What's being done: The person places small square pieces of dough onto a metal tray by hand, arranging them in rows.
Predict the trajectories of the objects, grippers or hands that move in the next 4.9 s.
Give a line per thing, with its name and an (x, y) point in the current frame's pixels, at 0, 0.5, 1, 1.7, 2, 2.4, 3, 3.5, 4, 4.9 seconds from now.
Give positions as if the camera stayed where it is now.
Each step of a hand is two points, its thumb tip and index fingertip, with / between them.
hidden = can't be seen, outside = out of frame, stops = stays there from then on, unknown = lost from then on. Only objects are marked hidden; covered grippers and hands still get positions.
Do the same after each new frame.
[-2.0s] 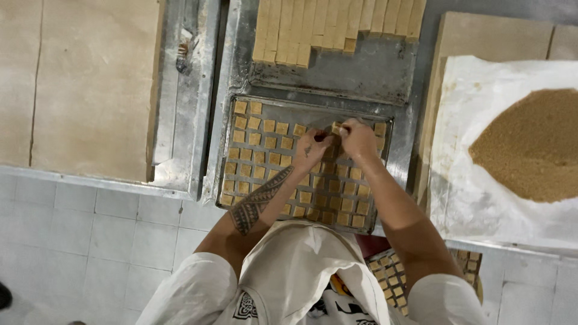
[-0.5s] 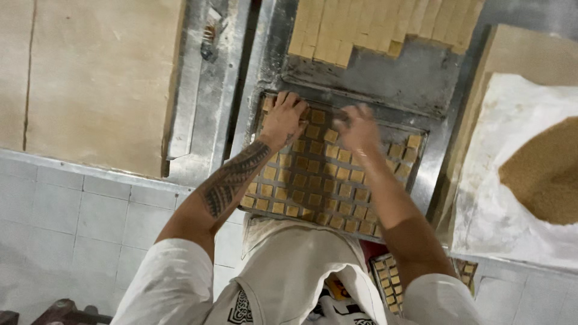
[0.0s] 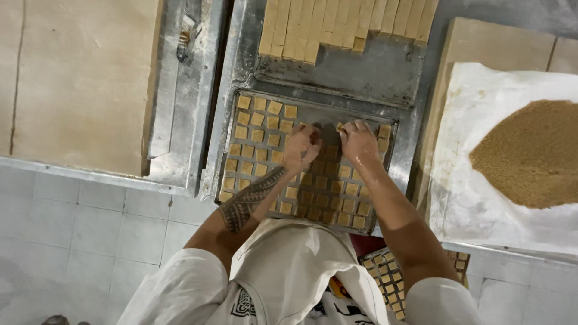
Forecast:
small stack of dough pieces: hidden hidden hidden (372, 47) (376, 52) (354, 74) (355, 77) (357, 83) (354, 79) (342, 79)
left hand: (317, 141)/(316, 133) (295, 133)/(299, 120) (296, 131)/(297, 110) (262, 135)/(262, 123) (265, 133)/(266, 122) (315, 105)/(317, 94) (311, 137)/(317, 121) (319, 136)/(320, 121) (321, 135)/(321, 124) (358, 104)/(353, 92)
right hand: (341, 134)/(345, 128) (319, 136)/(323, 120) (362, 57)/(366, 59) (373, 30)/(373, 35) (372, 44)/(375, 46) (360, 72)/(365, 63) (330, 139)/(334, 127) (357, 93)/(366, 82) (363, 82)/(368, 77) (372, 97)/(371, 100)

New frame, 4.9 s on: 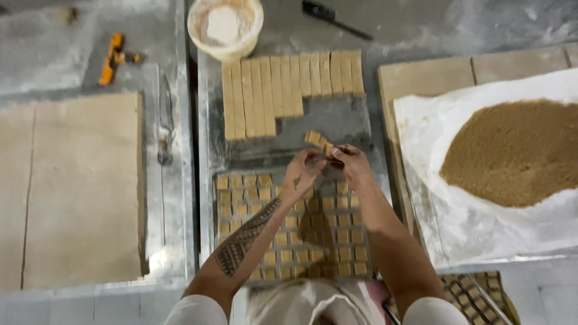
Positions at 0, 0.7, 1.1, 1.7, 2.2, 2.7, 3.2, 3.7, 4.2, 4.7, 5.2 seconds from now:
small stack of dough pieces: (316, 140) (316, 140) (316, 140) (316, 140) (316, 140) (297, 135) (303, 135) (303, 135) (303, 135) (304, 135) (306, 139)
square dough piece: (329, 150) (307, 190) (326, 189) (346, 183) (320, 174) hidden hidden hidden hidden hidden hidden
square dough piece: hidden hidden hidden hidden hidden hidden (282, 146) (261, 169) hidden hidden hidden
square dough piece: hidden hidden hidden hidden hidden hidden (285, 148) (269, 167) (289, 172) (286, 180) (286, 180)
left hand: (322, 162)/(315, 152) (295, 190)/(298, 196) (300, 192)/(298, 187) (304, 195)/(305, 182) (288, 190)/(285, 179) (280, 172)/(278, 165) (278, 157)/(275, 156) (261, 168)/(258, 170) (267, 183)/(267, 174) (268, 174)/(266, 165) (292, 142)/(295, 132)
right hand: (335, 150)/(335, 153) (310, 191)/(313, 188) (326, 192)/(332, 187) (342, 183)/(347, 179) (323, 177)/(325, 171) (300, 142)/(304, 132) (290, 146)/(291, 147) (275, 167)/(276, 168) (287, 180)/(287, 167) (307, 143)/(313, 135) (314, 140)/(314, 131)

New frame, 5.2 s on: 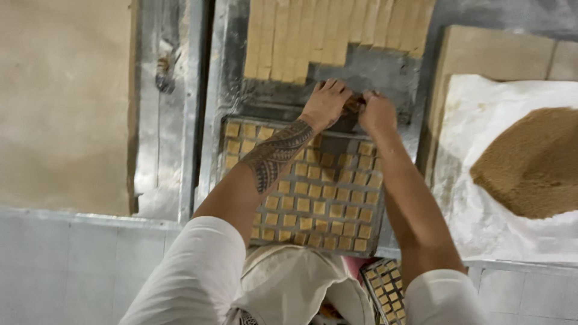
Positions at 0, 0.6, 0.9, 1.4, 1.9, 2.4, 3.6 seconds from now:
metal tray of dough squares: (303, 187) (303, 187) (303, 187) (303, 187) (303, 187) (296, 194) (305, 206)
square dough piece: hidden (360, 107) (359, 110) (359, 156) stops
left hand: (340, 105)/(347, 93) (337, 107)/(344, 104) (348, 91)/(339, 97) (339, 154)/(339, 149) (249, 197)/(243, 189) (206, 209)/(202, 210) (217, 250)/(221, 243)
right hand: (364, 106)/(365, 96) (365, 107)/(366, 106) (363, 109)/(361, 109) (359, 156)/(360, 148) (389, 208)/(393, 202) (370, 224)/(381, 214) (393, 211)/(394, 213)

